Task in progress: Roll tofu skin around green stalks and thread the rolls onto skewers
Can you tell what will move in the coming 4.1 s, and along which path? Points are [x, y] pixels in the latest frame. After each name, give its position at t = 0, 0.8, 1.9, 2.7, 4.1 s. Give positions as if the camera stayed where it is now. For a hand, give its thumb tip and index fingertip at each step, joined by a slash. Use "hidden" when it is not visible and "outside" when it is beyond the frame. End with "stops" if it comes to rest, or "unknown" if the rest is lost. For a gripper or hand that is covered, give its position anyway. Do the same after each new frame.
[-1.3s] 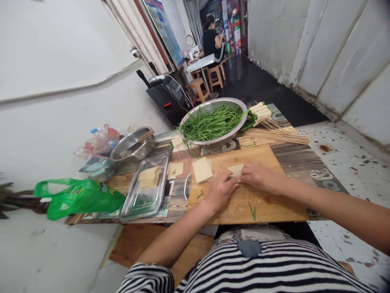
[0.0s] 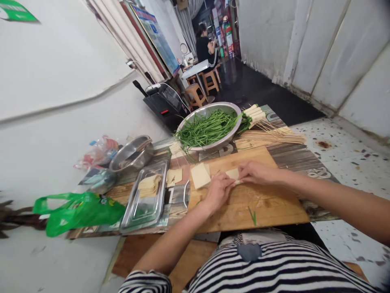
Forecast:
tofu skin roll with green stalks: [232, 176] [233, 176] [233, 173] [232, 169] [237, 169]
left hand: [235, 184]/[238, 183] [231, 181]/[235, 182] [232, 178]/[234, 181] [234, 174]/[234, 176] [233, 171]/[234, 173]
right hand: [238, 182]/[240, 185] [241, 183]/[243, 184] [237, 178]/[240, 179] [235, 175]/[235, 176] [258, 142]/[258, 144]

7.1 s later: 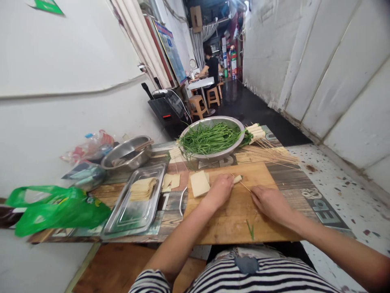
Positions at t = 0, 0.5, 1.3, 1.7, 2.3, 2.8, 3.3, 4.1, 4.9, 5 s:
tofu skin roll with green stalks: [236, 179] [251, 166] [248, 170] stops
bamboo skewer: [248, 190] [255, 187] [271, 179] stops
flat tofu skin sheet: [199, 183] [199, 183] [198, 182] [198, 182] [224, 156] [224, 197] stops
left hand: [233, 183]/[235, 182] [249, 170]/[248, 172] [201, 214]/[204, 206] [202, 214]/[206, 207] [201, 213]/[206, 206] [233, 235]/[231, 211] [222, 221]/[225, 215] [222, 218]/[225, 213] [208, 127]/[209, 119] [207, 127]/[210, 124]

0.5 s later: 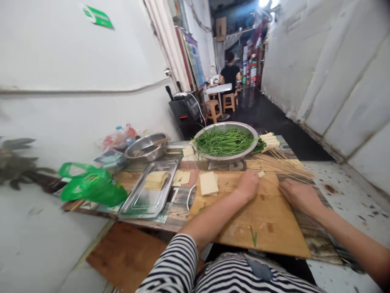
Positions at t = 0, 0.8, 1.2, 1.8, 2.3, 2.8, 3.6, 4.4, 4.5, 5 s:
bamboo skewer: [262, 195] [280, 190] stops
flat tofu skin sheet: [208, 182] [207, 182] [206, 181] [234, 159] [229, 200] stops
left hand: [258, 178]/[257, 179] [205, 212]/[209, 205] [207, 212]/[211, 206] [206, 211]/[211, 205] [235, 238]/[235, 214] [225, 223]/[228, 218] [225, 220]/[229, 216] [221, 131]/[223, 123] [221, 131]/[223, 128] [225, 129]/[225, 131]

